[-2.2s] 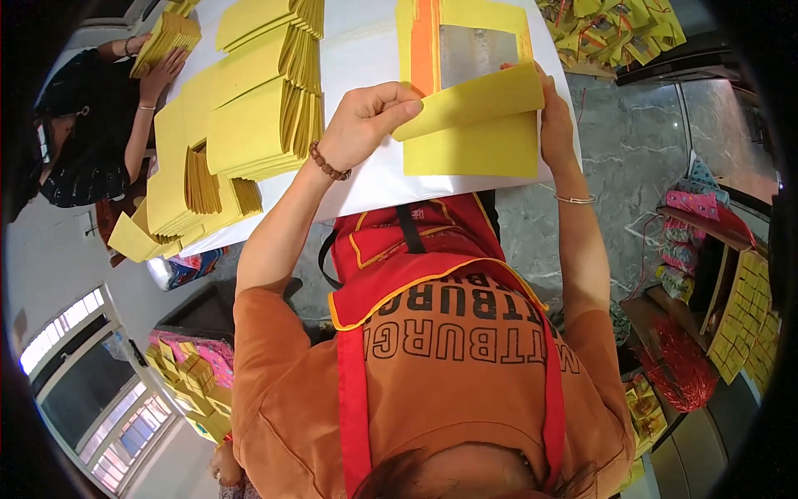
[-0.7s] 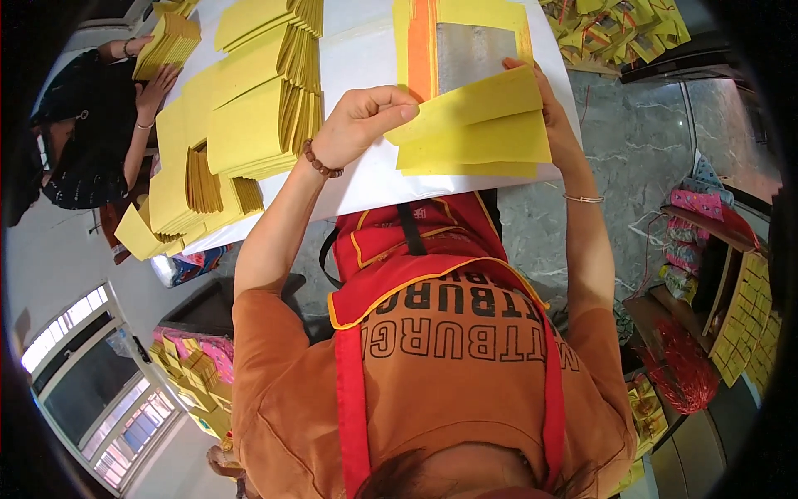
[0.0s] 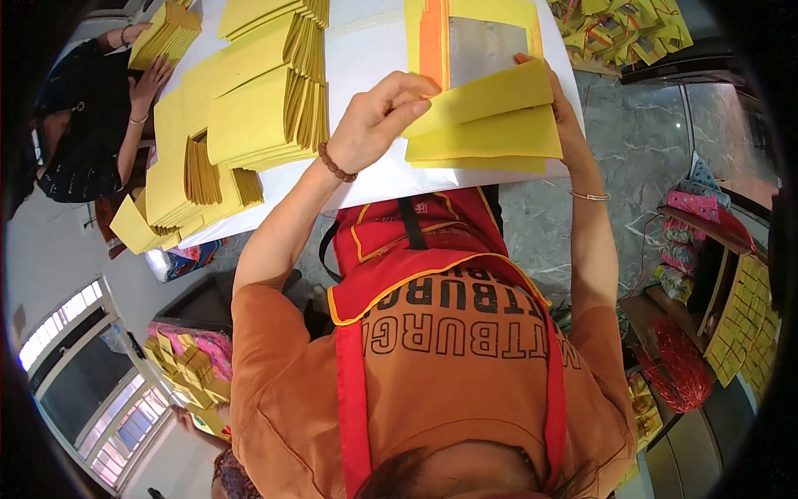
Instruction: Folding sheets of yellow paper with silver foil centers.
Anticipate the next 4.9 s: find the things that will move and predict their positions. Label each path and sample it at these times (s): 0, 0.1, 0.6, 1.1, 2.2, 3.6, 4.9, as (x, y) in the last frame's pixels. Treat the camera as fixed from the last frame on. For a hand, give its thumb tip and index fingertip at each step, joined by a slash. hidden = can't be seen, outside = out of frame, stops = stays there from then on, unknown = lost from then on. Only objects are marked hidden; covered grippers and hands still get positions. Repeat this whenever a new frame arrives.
bunch of yellow paper sheets with silver foil: (480, 81) (481, 83) (483, 86) (482, 74) (484, 111) (475, 82) (469, 80)
left hand: (422, 106)/(434, 103) (425, 113)/(441, 104) (431, 165)/(453, 121) (428, 107)/(440, 77) (418, 150)/(445, 118) (429, 95)/(393, 43) (483, 112)/(502, 78)
right hand: (513, 112)/(520, 58) (515, 111)/(515, 68) (514, 115)/(514, 69) (518, 116)/(512, 76) (528, 137)/(521, 120) (517, 105)/(524, 73) (506, 85)/(525, 42)

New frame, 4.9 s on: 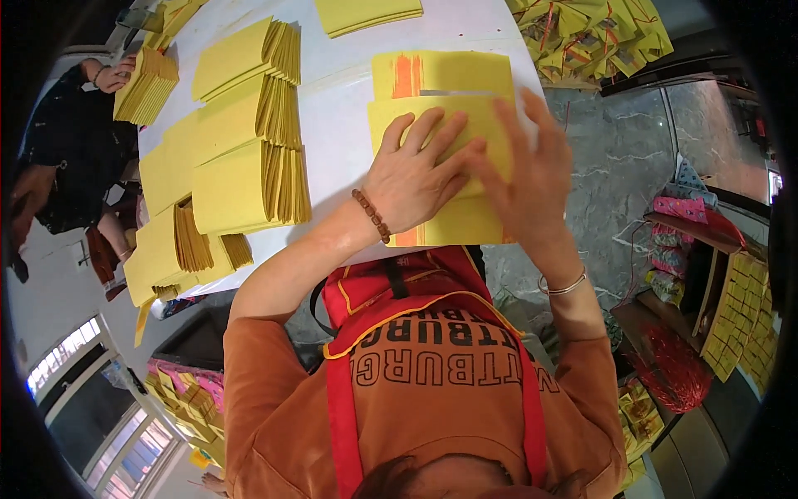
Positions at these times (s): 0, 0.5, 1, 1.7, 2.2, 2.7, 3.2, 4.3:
bunch of yellow paper sheets with silver foil: (443, 143) (442, 150) (441, 142) (373, 1) (367, 4) stops
left hand: (457, 177)/(475, 142) (417, 165)/(428, 127) (451, 207)/(455, 129) (349, 1)/outside (367, 18)/outside (385, 26)/(394, 2) (389, 28)/outside (415, 235)/(424, 185)
right hand: (478, 153)/(497, 105) (419, 187)/(425, 121) (446, 165)/(452, 97) (518, 171)/(533, 152) (506, 178)/(510, 160) (504, 184)/(504, 169) (505, 183)/(505, 168) (498, 151)/(487, 137)

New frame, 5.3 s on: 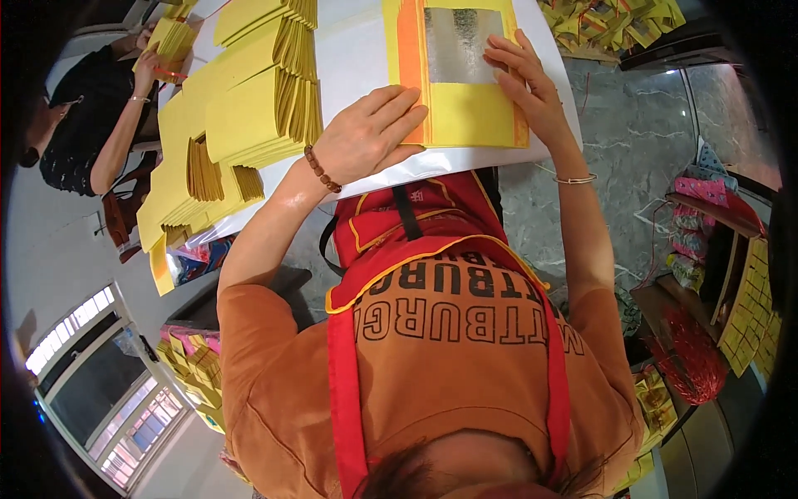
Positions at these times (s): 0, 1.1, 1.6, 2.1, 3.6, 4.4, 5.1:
left hand: (410, 146)/(421, 108) (414, 121)/(424, 104) (400, 81)/(412, 77) (418, 116)/(424, 90) (400, 90)/(403, 91) (405, 74)/(401, 75) (468, 77)/(474, 36)
right hand: (498, 79)/(487, 56) (514, 69)/(491, 57) (492, 94)/(489, 66) (497, 95)/(491, 76) (503, 77)/(508, 56) (499, 71)/(503, 51) (500, 71)/(503, 51)

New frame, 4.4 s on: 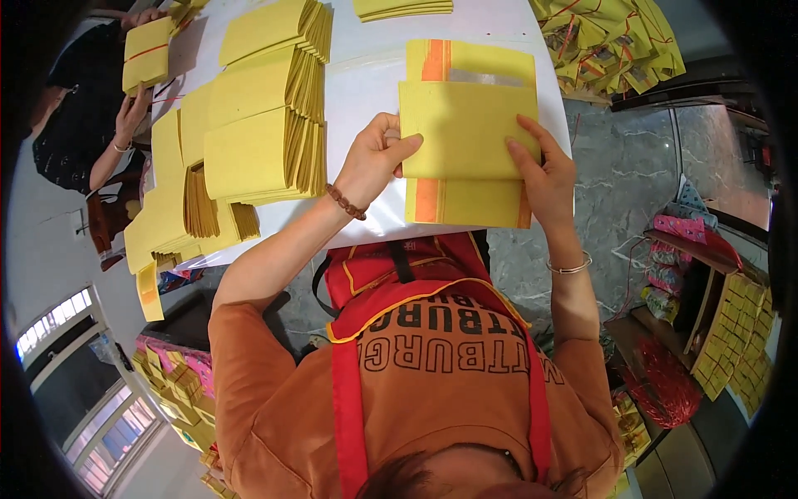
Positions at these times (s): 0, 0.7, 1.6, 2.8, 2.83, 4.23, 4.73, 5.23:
bunch of yellow paper sheets with silver foil: (469, 130) (473, 129) (471, 124) (467, 127) (467, 127) outside outside (415, 17)
left hand: (421, 137)/(415, 136) (483, 150)/(497, 111) (460, 126)/(466, 91) (465, 173)/(484, 131) (463, 166)/(484, 132) (409, 21)/outside (409, 14)/outside (424, 134)/(434, 95)
right hand: (512, 143)/(518, 120) (512, 143)/(517, 120) (459, 151)/(474, 97) (529, 109)/(521, 75) (525, 109)/(518, 74) (534, 175)/(543, 158) (532, 169)/(539, 155) (507, 157)/(505, 134)

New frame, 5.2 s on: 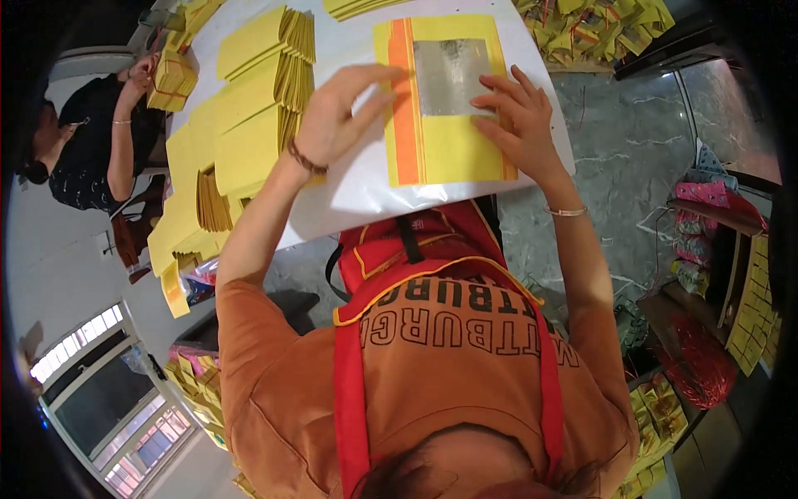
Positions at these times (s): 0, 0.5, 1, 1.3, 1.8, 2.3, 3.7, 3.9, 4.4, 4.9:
left hand: (393, 105)/(396, 69) (408, 186)/(425, 146) (408, 175)/(411, 168) (398, 156)/(398, 153) (396, 152)/(394, 153) (391, 143)/(394, 151) (392, 146)/(399, 154) (392, 145)/(399, 152) (404, 164)/(425, 141) (407, 193)/(432, 150)
right hand: (487, 118)/(481, 96) (481, 120)/(479, 105) (482, 120)/(480, 106) (494, 107)/(482, 106) (513, 95)/(483, 105) (516, 97)/(484, 107) (493, 136)/(481, 102) (493, 135)/(482, 96) (496, 130)/(483, 106) (496, 122)/(483, 100)

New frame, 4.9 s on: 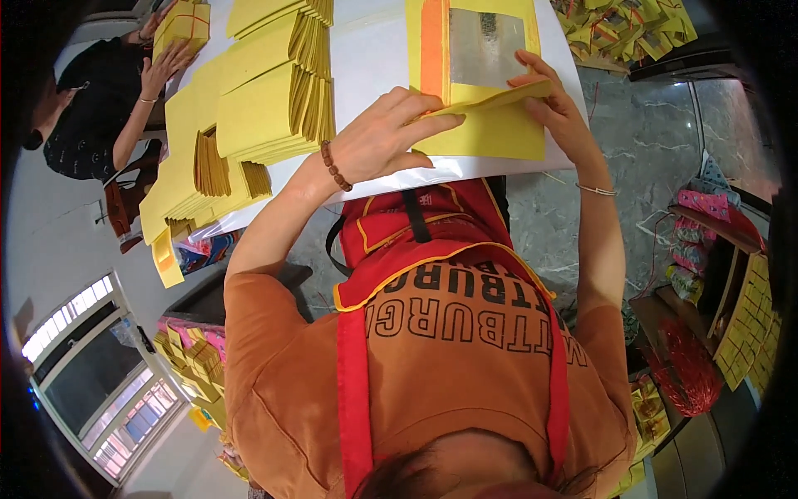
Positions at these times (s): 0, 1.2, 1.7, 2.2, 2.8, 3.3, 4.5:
bunch of yellow paper sheets with silver foil: (478, 69) (479, 61) (480, 58) (483, 75) (472, 91) (480, 105) (481, 53)
left hand: (425, 163)/(459, 120) (412, 108)/(416, 101) (419, 103)/(427, 64) (409, 104)/(442, 79) (422, 143)/(432, 118) (418, 65)/(430, 29) (406, 37)/outside
right hand: (523, 102)/(511, 78) (541, 112)/(521, 77) (523, 100)/(514, 84) (522, 108)/(519, 88) (519, 139)/(520, 121) (526, 143)/(527, 132) (550, 103)/(556, 65)

